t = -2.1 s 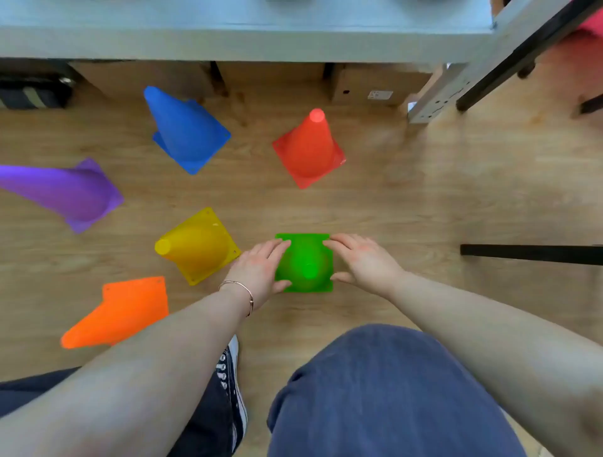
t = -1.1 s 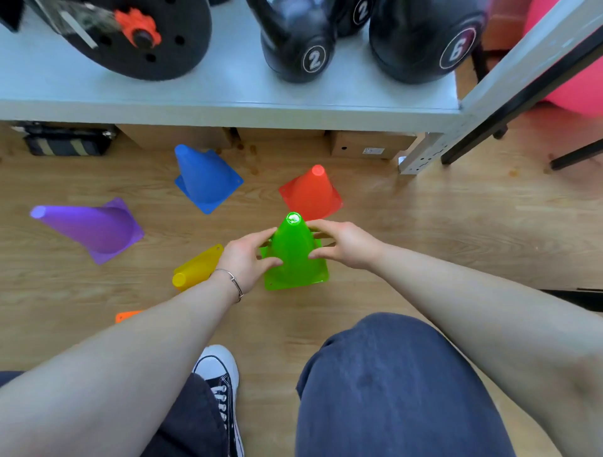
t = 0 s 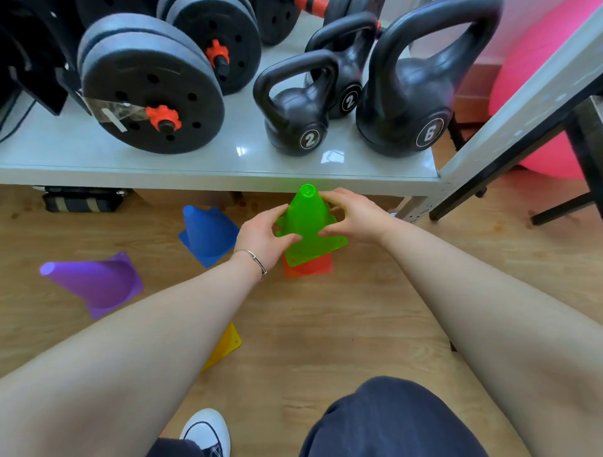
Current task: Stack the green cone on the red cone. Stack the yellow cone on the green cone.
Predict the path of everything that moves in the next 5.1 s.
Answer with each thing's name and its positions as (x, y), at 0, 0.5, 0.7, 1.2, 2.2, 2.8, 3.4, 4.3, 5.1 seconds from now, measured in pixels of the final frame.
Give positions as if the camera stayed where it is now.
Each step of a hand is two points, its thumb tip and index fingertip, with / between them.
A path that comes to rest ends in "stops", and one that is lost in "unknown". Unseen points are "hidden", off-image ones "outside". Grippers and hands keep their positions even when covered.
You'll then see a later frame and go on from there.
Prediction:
green cone: (308, 226) (307, 247) (306, 250) (307, 252) (316, 290) (309, 302) stops
yellow cone: (224, 345) (224, 345) (224, 345) (224, 345) (224, 345) (224, 345) (224, 345) (170, 350) (186, 299)
left hand: (300, 236)/(288, 204) (300, 252)/(293, 225) (297, 254)/(291, 228) (297, 258)/(292, 233) (307, 303)/(301, 278) (288, 260)/(269, 227) (185, 282)/(158, 247) (192, 356)/(174, 332) (207, 302)/(192, 271)
right hand: (320, 236)/(312, 195) (318, 253)/(316, 222) (315, 256)/(315, 226) (316, 259)/(316, 230) (326, 304)/(329, 271) (334, 261)/(340, 226) (250, 265)/(245, 223) (216, 342)/(205, 308) (228, 298)/(218, 256)

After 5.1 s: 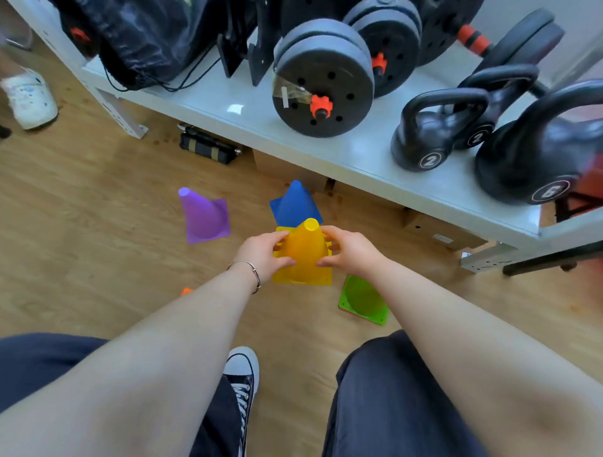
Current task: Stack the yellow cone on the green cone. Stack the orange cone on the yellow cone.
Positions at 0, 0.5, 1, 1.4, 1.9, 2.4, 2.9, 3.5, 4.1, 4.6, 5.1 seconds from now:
yellow cone: (304, 253) (377, 255) (387, 285) (380, 294) (375, 295) stops
orange cone: (187, 291) (187, 291) (187, 291) (187, 291) (187, 291) (187, 291) (187, 291) (187, 291) (187, 291) (190, 320) (225, 275)
left hand: (296, 262)/(289, 234) (366, 260)/(361, 231) (376, 290)/(374, 265) (367, 298)/(367, 272) (365, 303)/(363, 277) (367, 287)/(366, 259) (321, 227)/(308, 191) (185, 259)/(157, 238) (150, 323)/(128, 298) (185, 338)/(169, 316) (224, 292)/(208, 265)
right hand: (314, 267)/(315, 230) (386, 271)/(391, 233) (393, 298)/(399, 265) (385, 308)/(394, 277) (382, 310)/(391, 280) (402, 288)/(408, 263) (363, 232)/(376, 198) (247, 245)/(247, 207) (218, 287)/(212, 259) (201, 326)/(189, 297) (236, 284)/(229, 250)

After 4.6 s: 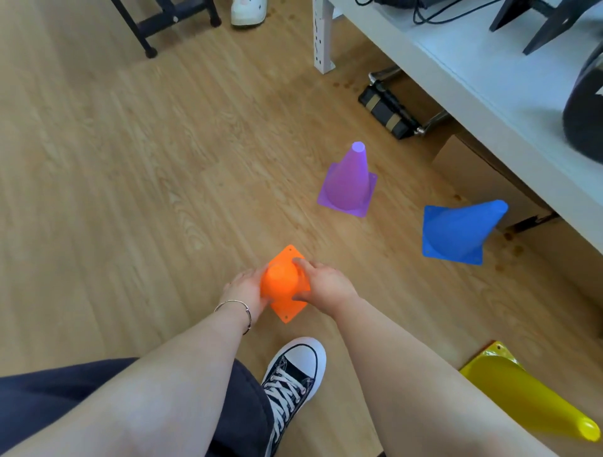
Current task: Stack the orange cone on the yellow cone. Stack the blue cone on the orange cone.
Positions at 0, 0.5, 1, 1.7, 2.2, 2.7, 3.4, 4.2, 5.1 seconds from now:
orange cone: (285, 283) (350, 263) (482, 283) outside (523, 407) (502, 397) (494, 392) (476, 392) (476, 392)
left hand: (272, 297)/(267, 265) (339, 280)/(335, 239) (463, 297)/(467, 250) outside (524, 405)/(551, 382) (504, 403)/(534, 379) (501, 405)/(524, 375) (522, 277)/(542, 219) (436, 232)/(438, 197)
right hand: (294, 297)/(296, 259) (359, 281)/(368, 238) (507, 312)/(526, 266) outside (550, 445)/(593, 414) (530, 439)/(565, 412) (527, 436)/(556, 408) outside (485, 245)/(503, 217)

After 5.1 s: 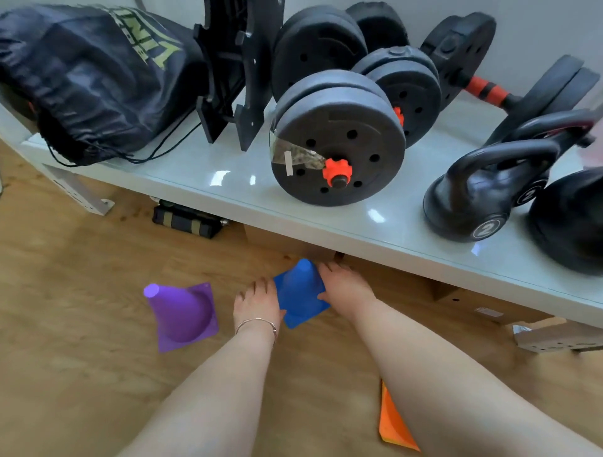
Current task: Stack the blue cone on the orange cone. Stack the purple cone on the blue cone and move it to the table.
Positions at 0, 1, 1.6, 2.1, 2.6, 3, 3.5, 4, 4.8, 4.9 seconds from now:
blue cone: (301, 293) (321, 331) (411, 355) (479, 407) (435, 424) (431, 421) (430, 410) stops
left hand: (283, 307)/(266, 276) (307, 345)/(296, 308) (391, 370)/(380, 319) (449, 415)/(441, 363) (417, 434)/(411, 392) (412, 431)/(405, 393) (411, 373)/(390, 318) (317, 336)/(293, 283) (156, 358)/(129, 326) (151, 348)/(127, 316)
right hand: (321, 294)/(320, 263) (337, 344)/(337, 309) (439, 373)/(433, 323) (513, 434)/(499, 377) (459, 449)/(454, 405) (455, 446)/(451, 403) (470, 382)/(476, 341) (390, 331)/(405, 290) (224, 319)/(229, 278) (216, 313)/(215, 277)

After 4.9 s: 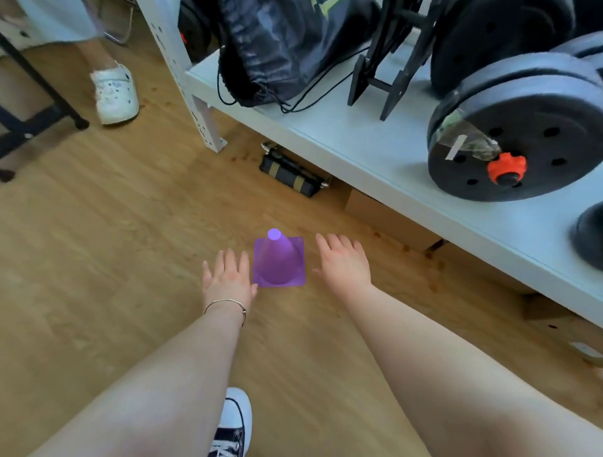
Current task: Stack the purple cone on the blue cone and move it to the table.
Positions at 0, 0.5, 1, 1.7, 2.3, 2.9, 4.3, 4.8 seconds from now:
purple cone: (279, 258) (278, 259) (296, 276) (368, 308) (542, 358) (572, 439) (490, 416) (476, 409)
left hand: (255, 281)/(241, 248) (263, 271)/(257, 250) (282, 289)/(279, 266) (353, 320)/(349, 287) (520, 372)/(522, 326) (550, 445)/(555, 402) (460, 409)/(465, 382) (444, 392)/(436, 384)
right hand: (316, 268)/(321, 236) (292, 271)/(296, 244) (304, 288)/(310, 256) (379, 327)/(382, 290) (558, 391)/(561, 338) outside/(590, 419) (517, 456)/(520, 417) (521, 430)/(512, 425)

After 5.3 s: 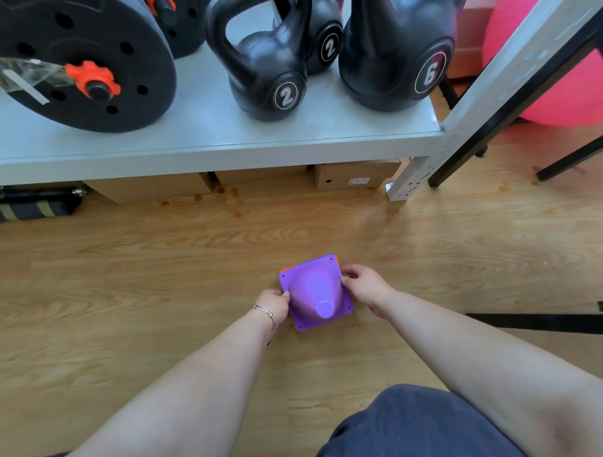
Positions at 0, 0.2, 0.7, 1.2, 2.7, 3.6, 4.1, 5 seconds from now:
purple cone: (316, 292) (315, 294) (345, 279) hidden hidden hidden hidden hidden
left hand: (286, 296)/(291, 304) (283, 297)/(284, 309) (272, 258)/(275, 249) unknown
right hand: (343, 280)/(338, 274) (346, 283)/(340, 279) (421, 292)/(412, 255) unknown

